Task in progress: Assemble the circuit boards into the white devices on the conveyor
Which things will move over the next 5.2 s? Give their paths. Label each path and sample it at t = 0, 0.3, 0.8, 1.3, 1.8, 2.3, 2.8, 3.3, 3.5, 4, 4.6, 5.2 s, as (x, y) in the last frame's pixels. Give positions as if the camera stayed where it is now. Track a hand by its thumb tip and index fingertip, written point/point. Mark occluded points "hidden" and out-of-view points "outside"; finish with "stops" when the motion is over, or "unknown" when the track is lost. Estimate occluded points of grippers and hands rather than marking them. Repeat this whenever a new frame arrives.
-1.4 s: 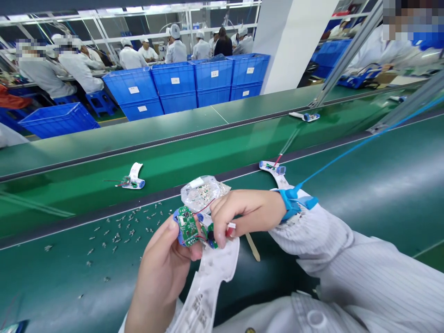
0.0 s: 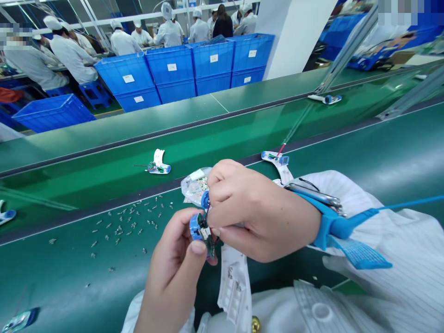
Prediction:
white thermometer shell with circuit board: hidden hidden hidden (207, 249) (202, 239) (213, 233) (264, 118) stops
white thermometer shell with circuit board: (159, 165) (159, 165) (159, 165) (159, 165) (159, 165) (159, 165) (159, 165) (213, 144) (213, 142) (216, 137) (234, 232) (230, 245)
left hand: (198, 232)/(207, 216) (204, 237)/(206, 218) (206, 241)/(206, 212) (208, 236)/(187, 208) (200, 233)/(176, 209) (205, 228)/(187, 205) (223, 237)/(218, 211) (222, 242)/(219, 218) (222, 242)/(219, 219) (213, 232)/(213, 214) (203, 224)/(202, 208) (216, 229)/(213, 209)
right hand: (215, 219)/(236, 236) (213, 224)/(244, 235) (212, 224)/(243, 236) (210, 225)/(224, 248) (204, 226)/(195, 241) (212, 216)/(204, 227) (228, 137)/(228, 135) (218, 156)/(218, 151) unknown

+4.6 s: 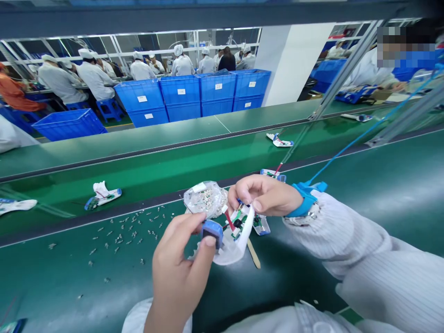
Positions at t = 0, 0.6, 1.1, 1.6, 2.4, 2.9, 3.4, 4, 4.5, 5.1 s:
white thermometer shell with circuit board: (234, 239) (228, 249) (218, 236) (215, 229) (220, 243) (227, 241) (231, 251) (227, 254) (224, 253) (206, 242)
left hand: (206, 230)/(206, 215) (218, 236)/(215, 218) (212, 230)/(201, 209) (208, 230)/(196, 212) (208, 238)/(202, 217) (203, 228)/(192, 208) (206, 240)/(196, 214) (210, 249)/(207, 218) (220, 254)/(202, 219) (207, 239)/(187, 217)
right hand: (253, 209)/(250, 204) (249, 210)/(246, 207) (220, 213)/(222, 217) (206, 218)/(212, 225) (208, 229)/(212, 234) (214, 212)/(215, 232) (213, 231)/(237, 243) (216, 236)/(244, 240) (221, 240)/(244, 247) (210, 229)/(200, 244)

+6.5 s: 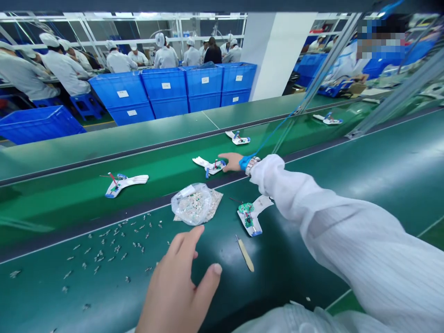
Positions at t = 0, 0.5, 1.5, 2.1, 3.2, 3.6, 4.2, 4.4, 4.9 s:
white thermometer shell with circuit board: (210, 166) (218, 163) (206, 274) (203, 270) (195, 261) (192, 264) (214, 312) hidden hidden
left hand: (210, 256)/(205, 229) (208, 257)/(208, 232) (193, 269)/(185, 240) (213, 270)/(191, 254) (197, 257)/(183, 246) (195, 246)/(183, 235) (191, 270)/(183, 231) (189, 286)/(186, 238) (200, 294)/(192, 242)
right hand: (220, 160)/(220, 156) (219, 165)/(219, 161) (229, 225)/(218, 222) (195, 266)/(200, 274) (192, 228)/(202, 243) (200, 223)/(190, 234) (204, 260)/(224, 280) (210, 261)/(229, 287) (214, 267)/(236, 295)

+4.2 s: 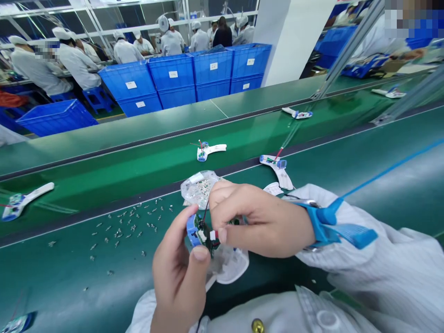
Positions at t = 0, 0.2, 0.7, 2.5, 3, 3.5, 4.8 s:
white thermometer shell with circuit board: (225, 259) (226, 264) (226, 267) (217, 192) (228, 131) stops
white thermometer shell with circuit board: (210, 150) (210, 150) (210, 150) (210, 150) (252, 132) (245, 147) (227, 263)
left hand: (201, 241)/(193, 208) (200, 252)/(196, 213) (210, 259)/(202, 216) (218, 228)/(190, 194) unknown
right hand: (213, 231)/(232, 249) (219, 233)/(237, 255) (223, 238)/(244, 262) (223, 160)/(224, 168) (252, 136)/(254, 133) (246, 165)/(241, 163) (205, 229)/(215, 236)

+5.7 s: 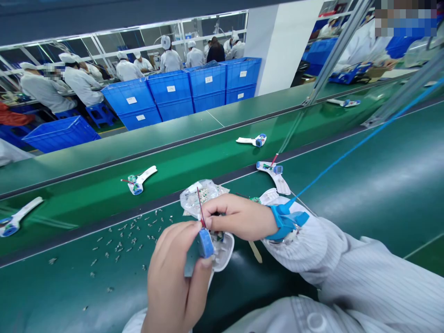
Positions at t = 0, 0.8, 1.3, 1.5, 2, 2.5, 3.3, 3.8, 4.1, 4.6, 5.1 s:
white thermometer shell with circuit board: (219, 252) (211, 280) (225, 275) (227, 278) (232, 278) (217, 273) (211, 277) (235, 160) (255, 136) stops
white thermometer shell with circuit board: (141, 179) (141, 179) (141, 179) (141, 179) (141, 179) (141, 179) (141, 179) (141, 179) (141, 179) (201, 152) (195, 220)
left hand: (203, 249)/(207, 225) (180, 227)/(182, 217) (186, 233)/(182, 212) (193, 245)/(186, 217) (196, 257)/(198, 222) (203, 250)/(177, 220) (202, 264)/(187, 233) (214, 249)/(204, 216) (226, 268)/(227, 236) (212, 246)/(212, 225) (185, 230)/(178, 213)
right hand: (200, 224)/(210, 232) (204, 243)/(205, 257) (203, 235)/(214, 256) (205, 235)/(216, 258) (208, 238)/(233, 261) (201, 239)/(198, 256) (208, 254)/(212, 283) (241, 137)/(238, 138) (215, 155)/(216, 153) (211, 159)/(213, 158) (224, 228)/(234, 225)

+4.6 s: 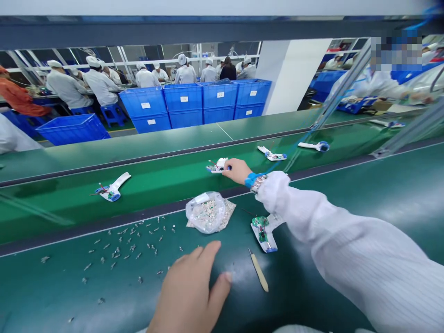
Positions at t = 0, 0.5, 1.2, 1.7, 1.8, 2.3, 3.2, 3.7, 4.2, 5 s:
white thermometer shell with circuit board: (221, 166) (208, 238) (215, 265) (208, 269) (208, 268) (217, 258) (226, 287) (223, 279) stops
left hand: (219, 266)/(218, 241) (197, 246)/(188, 225) (206, 250)/(197, 245) (202, 240)/(195, 241) (200, 240)/(196, 242) (206, 242)/(197, 236) (208, 272)/(204, 232) (223, 279)/(208, 237) (207, 260)/(186, 232) (205, 266)/(191, 237)
right hand: (220, 171)/(222, 170) (237, 248)/(247, 246) (207, 248)/(201, 251) (211, 240)/(204, 253) (211, 241)/(205, 255) (233, 235)/(229, 241) (223, 247)/(239, 275) (224, 263)/(242, 295) (212, 255)/(207, 275) (220, 266)/(214, 290)

